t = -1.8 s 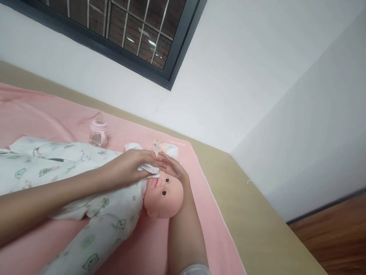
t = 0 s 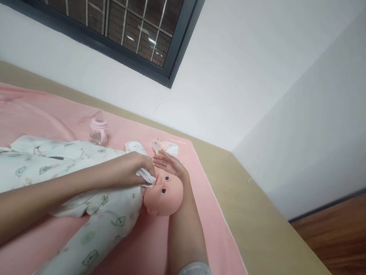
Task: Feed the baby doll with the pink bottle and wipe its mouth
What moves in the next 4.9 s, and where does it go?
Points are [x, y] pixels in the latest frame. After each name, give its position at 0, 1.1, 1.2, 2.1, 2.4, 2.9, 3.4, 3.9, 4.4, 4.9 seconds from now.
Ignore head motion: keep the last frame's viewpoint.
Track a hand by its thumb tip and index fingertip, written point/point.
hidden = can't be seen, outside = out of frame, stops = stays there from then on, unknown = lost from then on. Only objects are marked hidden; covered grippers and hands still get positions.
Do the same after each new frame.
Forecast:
folded white tissue: [146, 176] [149, 169] [149, 169] [151, 174] [152, 173] [146, 171] [146, 175] [146, 170] [148, 169] [151, 174]
left hand: [148, 180]/[151, 186] [151, 170]/[156, 176] [151, 169]/[156, 175] [151, 175]/[160, 179] [150, 175]/[160, 177] [150, 176]/[154, 180] [149, 180]/[153, 184] [149, 174]/[153, 178] [150, 171]/[154, 175] [153, 177]/[159, 181]

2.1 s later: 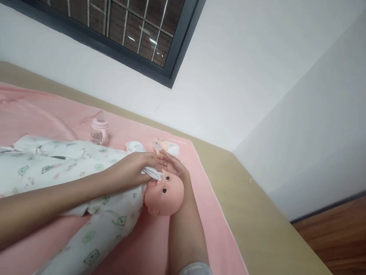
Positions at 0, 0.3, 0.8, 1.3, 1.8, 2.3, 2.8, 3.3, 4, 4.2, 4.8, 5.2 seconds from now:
folded white tissue: [152, 173] [152, 173] [147, 171] [146, 174] [147, 170] [149, 169] [152, 174] [152, 170] [145, 151] [162, 145] stops
left hand: [152, 175]/[160, 178] [151, 174]/[160, 177] [151, 176]/[155, 180] [150, 180]/[154, 183] [150, 174]/[154, 178] [150, 170]/[155, 175] [154, 177]/[160, 181] [156, 171]/[159, 176] [151, 145]/[152, 137] [139, 129]/[139, 123] [119, 109]/[119, 109] [114, 105]/[112, 108]
right hand: [165, 154]/[160, 152] [165, 154]/[160, 152] [165, 154]/[160, 152] [165, 154]/[160, 152] [165, 154]/[160, 152] [165, 154]/[160, 152] [165, 154]/[159, 152] [165, 154]/[160, 152] [159, 150]/[155, 156] [172, 144]/[170, 148] [166, 151]/[166, 144] [167, 152]/[166, 147]

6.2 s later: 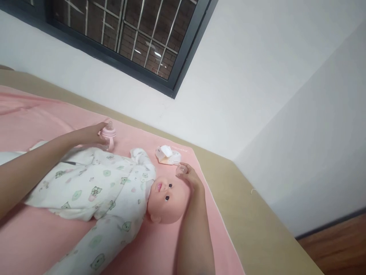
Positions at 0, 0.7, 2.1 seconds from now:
pink baby bottle: [108, 135] [109, 132] [146, 145]
clear bottle cap: [181, 169] [188, 159] [160, 131]
left hand: [112, 139]/[111, 125] [116, 132]/[111, 123] [153, 153]/[151, 125]
right hand: [177, 176]/[180, 164] [185, 160]/[189, 154] [142, 146]/[166, 113]

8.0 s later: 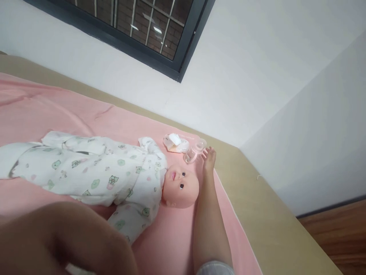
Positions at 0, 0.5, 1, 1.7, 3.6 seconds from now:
pink baby bottle: [193, 151] [194, 152] [195, 145] [156, 135] [109, 125]
clear bottle cap: [200, 144] [201, 144] [204, 137] [169, 121] [199, 156]
right hand: [211, 149]/[208, 148] [193, 149]/[204, 140] [195, 141]/[208, 131] [150, 134]/[172, 105] [198, 153]/[200, 150]

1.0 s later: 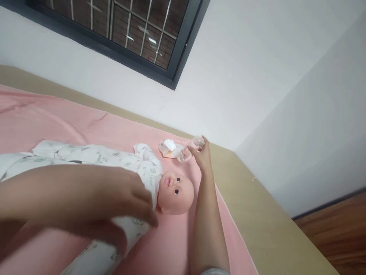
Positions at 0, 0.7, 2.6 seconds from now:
pink baby bottle: [190, 150] [150, 142] [103, 133]
clear bottle cap: [198, 142] [163, 128] [194, 161]
right hand: [189, 147]/[201, 136] [143, 142]/[165, 113] [193, 158]/[195, 155]

